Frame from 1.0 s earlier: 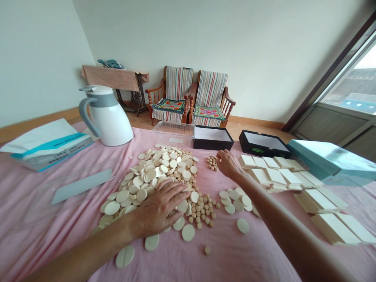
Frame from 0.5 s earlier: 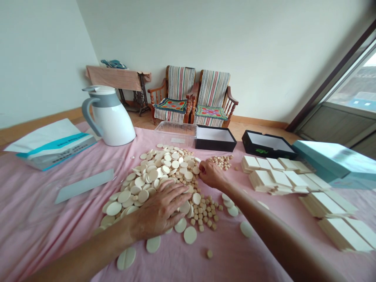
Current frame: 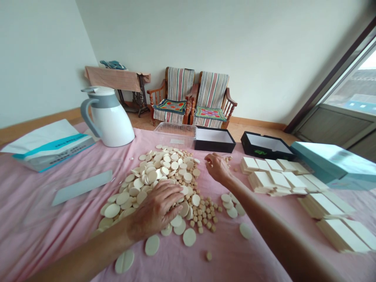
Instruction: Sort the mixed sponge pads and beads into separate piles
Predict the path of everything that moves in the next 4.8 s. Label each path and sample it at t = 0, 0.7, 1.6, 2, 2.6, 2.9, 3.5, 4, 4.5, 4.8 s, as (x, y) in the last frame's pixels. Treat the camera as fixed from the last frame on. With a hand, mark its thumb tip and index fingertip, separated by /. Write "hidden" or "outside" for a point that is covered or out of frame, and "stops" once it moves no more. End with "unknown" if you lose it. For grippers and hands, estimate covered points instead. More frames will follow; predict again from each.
round cream sponge pad: hidden (202, 178) (200, 191) stops
right hand: (210, 163)/(205, 160) (204, 174)/(198, 176) (209, 155)/(205, 154) (191, 153)/(185, 150) (190, 157)/(185, 157) (196, 156)/(189, 155) (197, 164)/(193, 162) (194, 159)/(190, 157) (203, 168)/(200, 169) (214, 159)/(209, 158)

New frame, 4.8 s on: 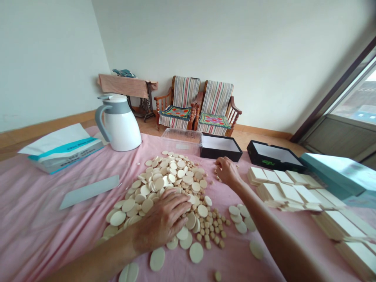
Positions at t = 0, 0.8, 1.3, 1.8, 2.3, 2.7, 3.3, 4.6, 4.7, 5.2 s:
left hand: (188, 215)/(196, 208) (188, 216)/(196, 208) (187, 216)/(195, 208) (188, 216)/(195, 209) (187, 217)/(195, 209) (187, 217)/(195, 209) (187, 219)/(194, 209) (187, 217)/(195, 209) (186, 216)/(195, 209) (185, 208)/(192, 203)
right hand: (221, 168)/(216, 167) (223, 168)/(218, 166) (209, 174)/(207, 175) (211, 166)/(207, 163) (206, 165)/(202, 165) (202, 161)/(196, 157) (190, 160)/(186, 159) (216, 167)/(210, 164) (219, 169)/(213, 165) (223, 209)/(214, 205)

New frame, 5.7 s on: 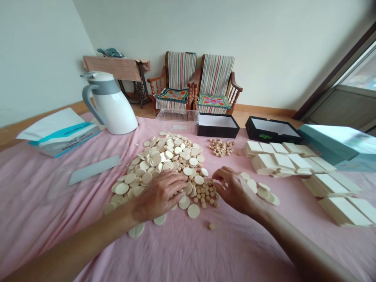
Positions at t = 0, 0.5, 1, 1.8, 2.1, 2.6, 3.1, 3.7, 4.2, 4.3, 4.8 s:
small wooden bead: hidden hidden (223, 189) (223, 189) (223, 189) (223, 189) (220, 183) (221, 170) (223, 160) hidden hidden
right hand: (218, 182)/(214, 181) (214, 182)/(211, 183) (220, 166)/(216, 166) (216, 166)/(213, 168) (213, 181)/(209, 182) (226, 162)/(224, 163) (223, 181)/(217, 182) (227, 183)/(222, 183) (228, 163)/(221, 162) (225, 169)/(219, 170) (219, 186)/(214, 189)

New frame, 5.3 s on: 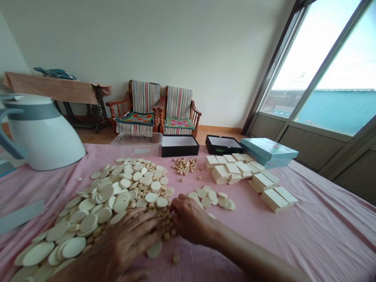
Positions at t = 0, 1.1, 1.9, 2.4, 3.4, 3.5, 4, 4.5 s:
left hand: (150, 267)/(166, 233) (154, 243)/(161, 240) (145, 243)/(154, 233) (143, 236)/(152, 224) stops
right hand: (177, 216)/(170, 216) (171, 221)/(160, 219) (184, 172)/(178, 172) (171, 185)/(166, 185) (171, 186)/(167, 185) (179, 178)/(175, 177) (171, 191)/(168, 195) (173, 190)/(170, 191)

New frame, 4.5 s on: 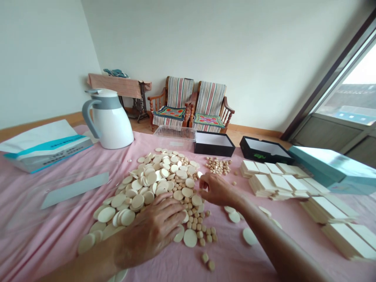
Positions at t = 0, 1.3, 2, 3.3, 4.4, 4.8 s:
right hand: (207, 188)/(205, 188) (210, 200)/(202, 200) (210, 199)/(202, 199) (216, 190)/(214, 190) (203, 181)/(198, 181) (201, 184)/(198, 182)

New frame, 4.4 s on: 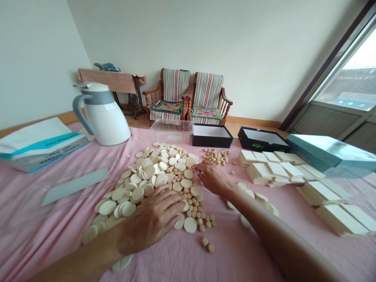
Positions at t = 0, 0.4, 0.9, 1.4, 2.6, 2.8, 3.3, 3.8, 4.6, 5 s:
round cream sponge pad: (195, 190) (195, 190) (195, 190) (205, 182) hidden hidden hidden hidden hidden hidden
right hand: (201, 173)/(196, 173) (199, 176)/(196, 174) (213, 161)/(209, 158) (205, 185)/(202, 179) (199, 167)/(198, 164) (203, 166)/(199, 165) (228, 176)/(224, 180) (202, 161)/(198, 160) (202, 166)/(197, 165) (216, 152)/(214, 151)

